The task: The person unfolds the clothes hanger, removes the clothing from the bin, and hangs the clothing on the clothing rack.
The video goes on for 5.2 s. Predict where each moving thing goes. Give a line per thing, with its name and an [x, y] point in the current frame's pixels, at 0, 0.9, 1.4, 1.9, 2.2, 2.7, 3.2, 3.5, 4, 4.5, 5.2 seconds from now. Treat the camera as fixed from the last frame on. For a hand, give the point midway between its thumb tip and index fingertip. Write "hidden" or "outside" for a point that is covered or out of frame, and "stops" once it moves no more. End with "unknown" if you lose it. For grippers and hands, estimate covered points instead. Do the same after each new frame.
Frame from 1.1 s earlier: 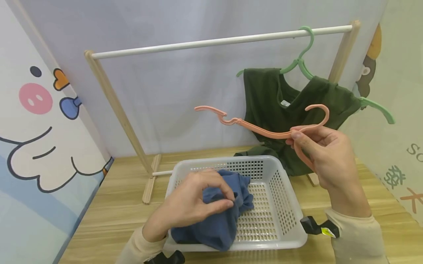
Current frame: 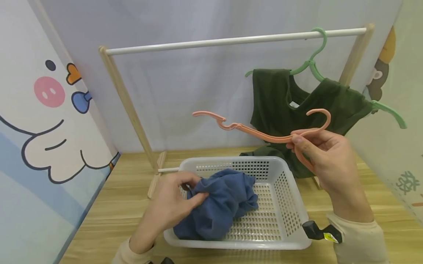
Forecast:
pink folding clothes hanger: [291, 138] [257, 122] [232, 120] [237, 133] [245, 133] [254, 137] [263, 136] [275, 135] [277, 138] [271, 133] [270, 131]
blue T-shirt: [217, 204] [221, 202] [225, 200] [219, 207] [219, 207] [219, 207] [219, 207] [219, 207] [221, 207] [214, 205] [210, 208]
left hand: [204, 190] [212, 202] [226, 228] [199, 187] [196, 185] [197, 186] [208, 185] [213, 195] [216, 192] [202, 161] [192, 164]
right hand: [284, 137] [252, 122] [227, 122] [232, 133] [240, 133] [248, 136] [257, 135] [268, 135] [270, 138] [265, 133] [263, 132]

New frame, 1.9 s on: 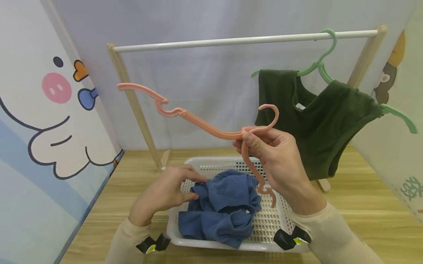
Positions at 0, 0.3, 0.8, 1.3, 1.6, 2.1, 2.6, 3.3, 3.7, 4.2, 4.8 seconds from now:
pink folding clothes hanger: [243, 133] [251, 134] [260, 138] [269, 137] [281, 136] [283, 140] [277, 135] [276, 132] [274, 134] [255, 120] [225, 108]
blue T-shirt: [223, 207] [223, 207] [223, 207] [223, 207] [223, 207] [225, 207] [218, 206] [214, 208] [215, 210] [216, 205] [213, 205]
left hand: [202, 187] [200, 184] [200, 186] [212, 185] [216, 195] [219, 192] [207, 161] [196, 163] [191, 185] [199, 169] [201, 162]
right hand: [238, 134] [246, 134] [254, 137] [263, 136] [275, 136] [276, 140] [271, 134] [269, 133] [267, 134] [249, 121] [220, 110]

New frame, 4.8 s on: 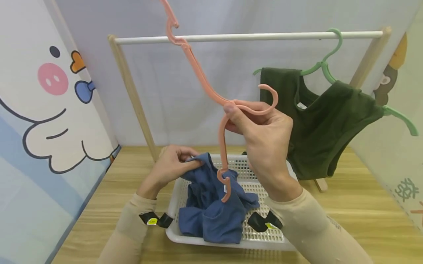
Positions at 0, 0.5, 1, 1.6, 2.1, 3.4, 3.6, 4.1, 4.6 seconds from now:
pink folding clothes hanger: [230, 105] [224, 128] [225, 140] [261, 129] [267, 111] [255, 134] [255, 136] [256, 142] [271, 127]
blue T-shirt: [213, 202] [212, 200] [213, 200] [225, 195] [234, 188] [234, 192] [238, 192] [245, 191] [262, 187]
left hand: [202, 160] [197, 154] [196, 154] [184, 143] [188, 148] [179, 142] [182, 142] [182, 143] [199, 169]
right hand: [225, 107] [218, 129] [220, 140] [254, 131] [261, 113] [247, 139] [248, 140] [249, 145] [265, 128]

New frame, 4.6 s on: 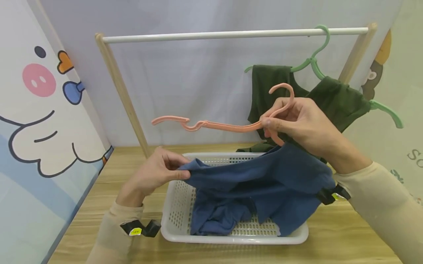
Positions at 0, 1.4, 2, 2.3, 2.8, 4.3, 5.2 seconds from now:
pink folding clothes hanger: [262, 124] [278, 137] [259, 151] [252, 155] [243, 152] [253, 150] [254, 156]
blue T-shirt: [254, 183] [256, 175] [256, 184] [254, 187] [251, 185] [253, 185] [254, 192]
left hand: [192, 167] [175, 146] [192, 154] [199, 155] [201, 156] [185, 148] [195, 152]
right hand: [256, 125] [271, 138] [255, 151] [247, 156] [240, 152] [249, 151] [249, 156]

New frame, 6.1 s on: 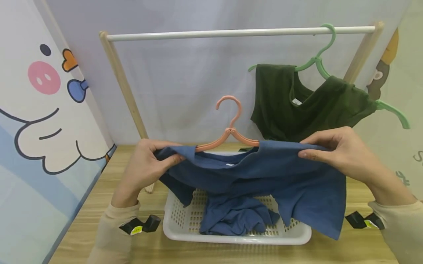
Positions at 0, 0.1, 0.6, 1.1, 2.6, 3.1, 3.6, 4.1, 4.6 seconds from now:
pink folding clothes hanger: [231, 131] [228, 129] [235, 133] [248, 121] [244, 111] [261, 88] [292, 52] [296, 47] [290, 51]
blue T-shirt: [258, 180] [258, 177] [259, 180] [255, 177] [256, 170] [261, 155] [277, 140] [284, 136] [279, 137]
left hand: [186, 153] [185, 153] [188, 155] [177, 147] [173, 141] [180, 147] [182, 154] [180, 160] [180, 163]
right hand: [292, 151] [295, 149] [287, 156] [294, 153] [304, 143] [319, 128] [345, 106] [348, 102] [338, 100]

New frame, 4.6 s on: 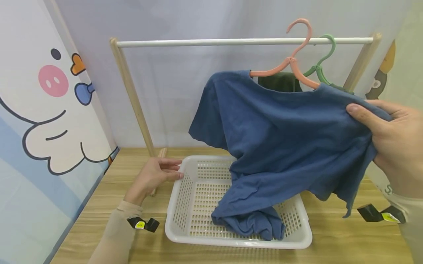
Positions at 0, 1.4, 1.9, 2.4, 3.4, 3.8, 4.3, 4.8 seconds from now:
pink folding clothes hanger: [291, 59] [279, 69] stops
right hand: [338, 106] [319, 114] [350, 91] [268, 121] [236, 168] [237, 177] [239, 179] [238, 159]

